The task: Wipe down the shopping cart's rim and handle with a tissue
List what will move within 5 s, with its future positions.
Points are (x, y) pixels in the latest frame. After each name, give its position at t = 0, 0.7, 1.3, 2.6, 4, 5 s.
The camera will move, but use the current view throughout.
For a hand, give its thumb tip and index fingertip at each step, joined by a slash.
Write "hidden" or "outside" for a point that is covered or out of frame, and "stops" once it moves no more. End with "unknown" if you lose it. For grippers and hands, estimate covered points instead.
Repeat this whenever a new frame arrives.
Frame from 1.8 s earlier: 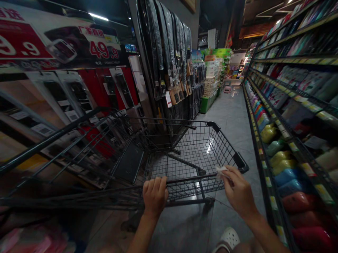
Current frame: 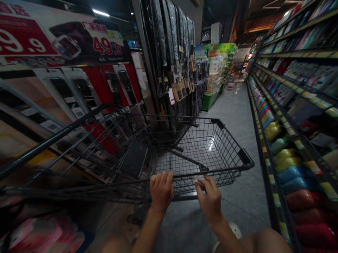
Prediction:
dark metal shopping cart: (161, 156) (162, 155) (163, 155) (163, 154) (162, 148) (164, 141)
white tissue: (199, 181) (182, 183) (201, 182) (223, 177) (217, 156) (209, 150)
left hand: (166, 180)/(172, 172) (166, 179)/(171, 172) (167, 179)/(172, 172) (167, 178)/(171, 172) (178, 167)/(179, 157) (184, 157)/(185, 148)
right hand: (199, 183)/(195, 183) (182, 186)/(179, 181) (204, 182)/(203, 181) (224, 176)/(225, 174) (217, 154)/(218, 154) (207, 148)/(208, 150)

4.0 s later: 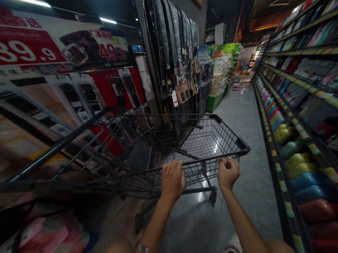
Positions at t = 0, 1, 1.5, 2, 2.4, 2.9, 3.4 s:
dark metal shopping cart: (165, 152) (167, 145) (172, 139) (172, 138) (173, 135) (175, 136) (177, 138)
white tissue: (222, 161) (214, 154) (196, 159) (195, 150) (202, 157) (220, 146) (231, 136)
left hand: (181, 172)/(182, 161) (187, 161)/(188, 152) (186, 156)/(188, 150) (185, 156)/(187, 155) (187, 150)/(188, 158) (185, 150)/(187, 157) (223, 151)/(224, 151)
right hand: (222, 158)/(223, 159) (211, 152)/(213, 154) (194, 158)/(195, 157) (202, 151)/(193, 147) (211, 159)/(199, 158) (222, 145)/(215, 148) (235, 137)/(229, 138)

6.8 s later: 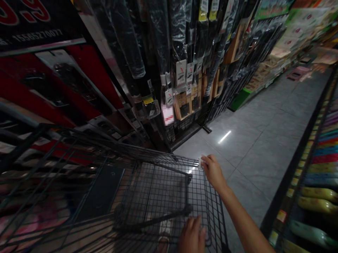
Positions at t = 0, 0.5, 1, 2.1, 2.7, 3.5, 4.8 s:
dark metal shopping cart: (140, 200) (134, 196) (126, 198) (135, 198) (143, 203) (143, 203) (147, 194)
white tissue: (202, 162) (168, 159) (132, 150) (205, 165) (217, 180) (212, 170) (221, 182)
left hand: (195, 221)/(195, 211) (134, 160)/(136, 148) (126, 158)/(131, 145) (137, 159)/(137, 144) (173, 163)/(173, 157) (172, 165)/(172, 159) (178, 153)/(178, 145)
right hand: (202, 162)/(198, 160) (169, 157)/(166, 157) (135, 150)/(132, 151) (207, 168)/(205, 165) (220, 180)/(216, 180) (215, 169)/(211, 169) (221, 185)/(217, 187)

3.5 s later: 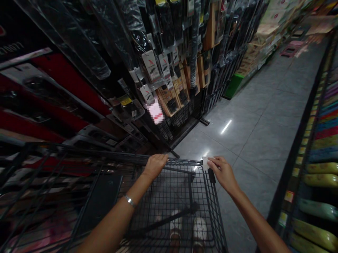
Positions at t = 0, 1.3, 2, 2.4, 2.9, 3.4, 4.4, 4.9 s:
dark metal shopping cart: (140, 205) (143, 196) (144, 203) (142, 205) (145, 205) (147, 199) (136, 200) (136, 196)
white tissue: (206, 163) (215, 173) (224, 205) (231, 237) (227, 246) (228, 225) (199, 220) (160, 252)
left hand: (168, 164)/(166, 158) (171, 150)/(170, 143) outside outside outside (205, 238)/(203, 230) outside/(158, 244) outside/(159, 251)
right hand: (208, 161)/(205, 162) (215, 176)/(213, 179) (226, 209)/(223, 208) (235, 250)/(230, 245) outside/(227, 251) (231, 236)/(228, 231) (204, 220)/(199, 226) (165, 239)/(161, 245)

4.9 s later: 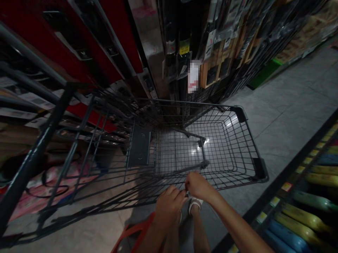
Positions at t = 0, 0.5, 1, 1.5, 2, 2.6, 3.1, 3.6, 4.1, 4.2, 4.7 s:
white tissue: (186, 193) (200, 183) (194, 190) (189, 188) (204, 182) hidden hidden hidden (202, 185) (205, 183) (215, 176)
left hand: (186, 197)/(186, 192) (188, 196)/(185, 188) (193, 198)/(183, 192) (193, 199)/(185, 193) (195, 199)/(188, 196) (192, 202)/(188, 196) (191, 201)/(187, 197) (193, 200)/(188, 198) (191, 181)/(187, 178) (189, 183)/(186, 180) (186, 187)/(185, 186)
right hand: (191, 186)/(187, 189) (206, 185)/(202, 191) (199, 189)/(197, 193) (194, 188)/(187, 190) (213, 185)/(209, 187) (216, 185)/(212, 187) (241, 177)/(238, 179) (212, 183)/(215, 184) (196, 183)/(197, 183) (204, 178)/(204, 177) (209, 177)/(210, 177)

